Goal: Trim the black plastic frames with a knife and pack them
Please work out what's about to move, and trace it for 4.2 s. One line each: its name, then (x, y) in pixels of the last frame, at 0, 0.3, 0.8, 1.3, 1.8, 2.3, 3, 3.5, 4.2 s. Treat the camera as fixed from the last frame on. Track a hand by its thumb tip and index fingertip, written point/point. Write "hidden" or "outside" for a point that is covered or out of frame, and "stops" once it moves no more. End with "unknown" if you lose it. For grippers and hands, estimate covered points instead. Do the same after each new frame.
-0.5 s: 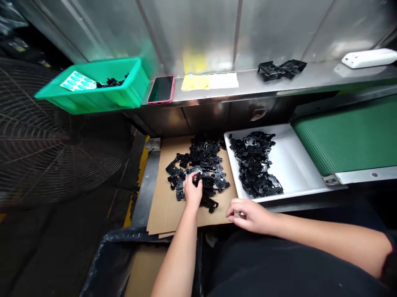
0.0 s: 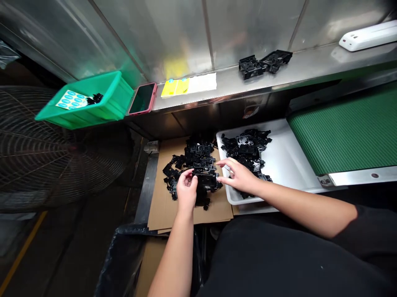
small metal trimming knife: (228, 171) (216, 170) (211, 163) hidden hidden hidden (261, 209) (260, 194) (262, 195)
black plastic frame: (203, 178) (201, 176) (194, 177) (194, 202) (199, 215) (206, 220) (222, 217) (227, 226) (226, 205)
left hand: (196, 175)/(193, 170) (196, 176)/(191, 173) (184, 179)/(182, 171) (200, 213)/(174, 189) (215, 229)/(177, 202) (222, 237)/(183, 203) (248, 257)/(192, 198) (247, 260)/(199, 204) (224, 211)/(226, 194)
right hand: (218, 180)/(215, 170) (208, 176)/(205, 170) (197, 168)/(200, 175) (217, 184)/(204, 183) (216, 214)/(225, 214) (223, 226)/(232, 225) (243, 247)/(239, 213) (245, 224)/(228, 194) (238, 217)/(242, 202)

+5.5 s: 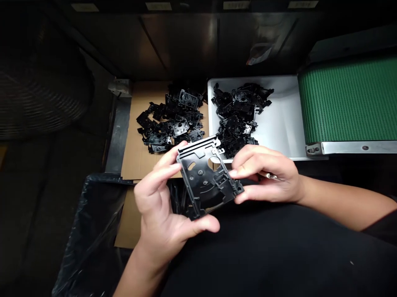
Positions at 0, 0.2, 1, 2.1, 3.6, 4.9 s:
small metal trimming knife: (268, 175) (270, 175) (263, 169) (224, 159) (115, 227) (156, 207)
black plastic frame: (208, 177) (208, 181) (199, 174) (158, 191) (130, 207) (148, 199)
left hand: (221, 224)/(178, 164) (220, 231)/(186, 170) (217, 214)/(154, 150) (185, 220)/(95, 178) (120, 219)/(128, 208) (145, 195)/(146, 195)
right hand: (236, 205)/(232, 183) (237, 209)/(231, 182) (229, 194)/(225, 174) (192, 196)/(186, 177) (99, 247)/(100, 235) (147, 212)/(153, 215)

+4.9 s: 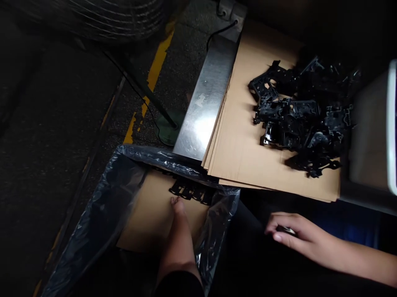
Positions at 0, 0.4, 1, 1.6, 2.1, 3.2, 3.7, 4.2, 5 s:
small metal trimming knife: (286, 230) (318, 245) outside outside outside hidden hidden hidden hidden
black plastic frame: (312, 161) (312, 161) (310, 146) outside outside hidden hidden hidden hidden
right hand: (273, 236)/(271, 240) (303, 253)/(297, 255) outside outside outside unknown

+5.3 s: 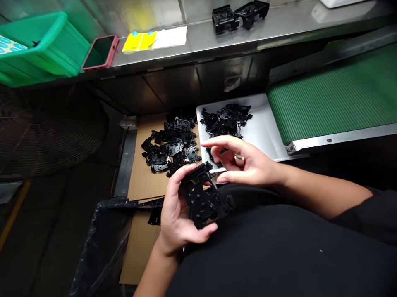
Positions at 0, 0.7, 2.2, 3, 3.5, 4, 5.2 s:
small metal trimming knife: (239, 159) (234, 157) (219, 144) (216, 155) (212, 153) (203, 154) (165, 176)
black plastic frame: (205, 196) (196, 162) (189, 150) (180, 163) (175, 163) (159, 164) (115, 197)
left hand: (222, 228)/(187, 168) (190, 172)/(178, 150) (189, 158)/(169, 143) (198, 190)/(163, 157) (192, 188)/(169, 168) (180, 192)/(127, 154) (149, 226)/(75, 194)
right hand: (218, 187)/(204, 157) (209, 173)/(210, 164) (203, 161)/(202, 149) (203, 173)/(194, 162) (197, 171)/(190, 159) (185, 173)/(179, 161) (145, 202)/(139, 189)

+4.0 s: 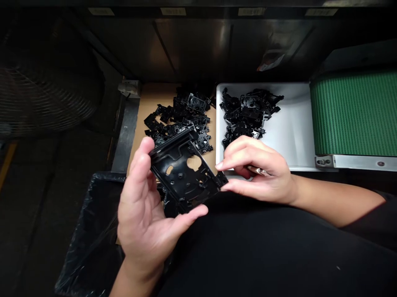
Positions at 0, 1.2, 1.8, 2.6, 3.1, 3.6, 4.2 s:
small metal trimming knife: (257, 171) (198, 194) (163, 215) (147, 239) (171, 222) (177, 219) (178, 219)
black plastic frame: (186, 171) (118, 214) (79, 237) (130, 230) (142, 194) stops
left hand: (207, 209)/(143, 157) (166, 253)/(51, 212) (135, 263)/(9, 235) (135, 223)/(134, 223) (142, 195)/(137, 195) unknown
right hand: (222, 189)/(219, 174) (165, 226)/(157, 209) (132, 243)/(119, 232) (139, 248)/(137, 241) (164, 226)/(165, 227) (170, 221)/(172, 224) (170, 222)/(174, 225)

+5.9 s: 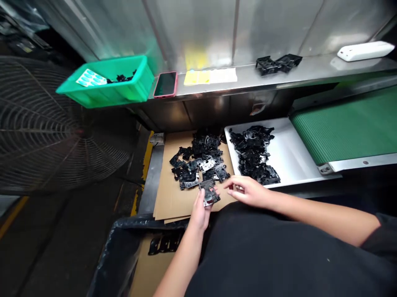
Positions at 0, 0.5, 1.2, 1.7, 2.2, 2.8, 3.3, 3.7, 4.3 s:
small metal trimming knife: (238, 189) hidden hidden (283, 180) (307, 169) (314, 171) (324, 177) (321, 157) (325, 160)
black plastic frame: (210, 192) (238, 177) (256, 179) (263, 179) (267, 181) (272, 178) (280, 181) (288, 181) (280, 170)
left hand: (205, 187)/(212, 185) (243, 179)/(222, 162) (277, 190)/(238, 164) (285, 191)/(245, 162) (282, 192)/(240, 159) (298, 199)/(251, 157) (303, 204)/(262, 159) (309, 207)/(265, 159) (305, 179)/(260, 159)
right hand: (227, 194)/(223, 191) (266, 156)/(250, 158) (283, 180)/(283, 183) (291, 184)/(293, 189) (297, 186)/(283, 165) (305, 200)/(305, 176) (325, 206)/(318, 186) (310, 179)/(295, 155) (308, 175)/(302, 166)

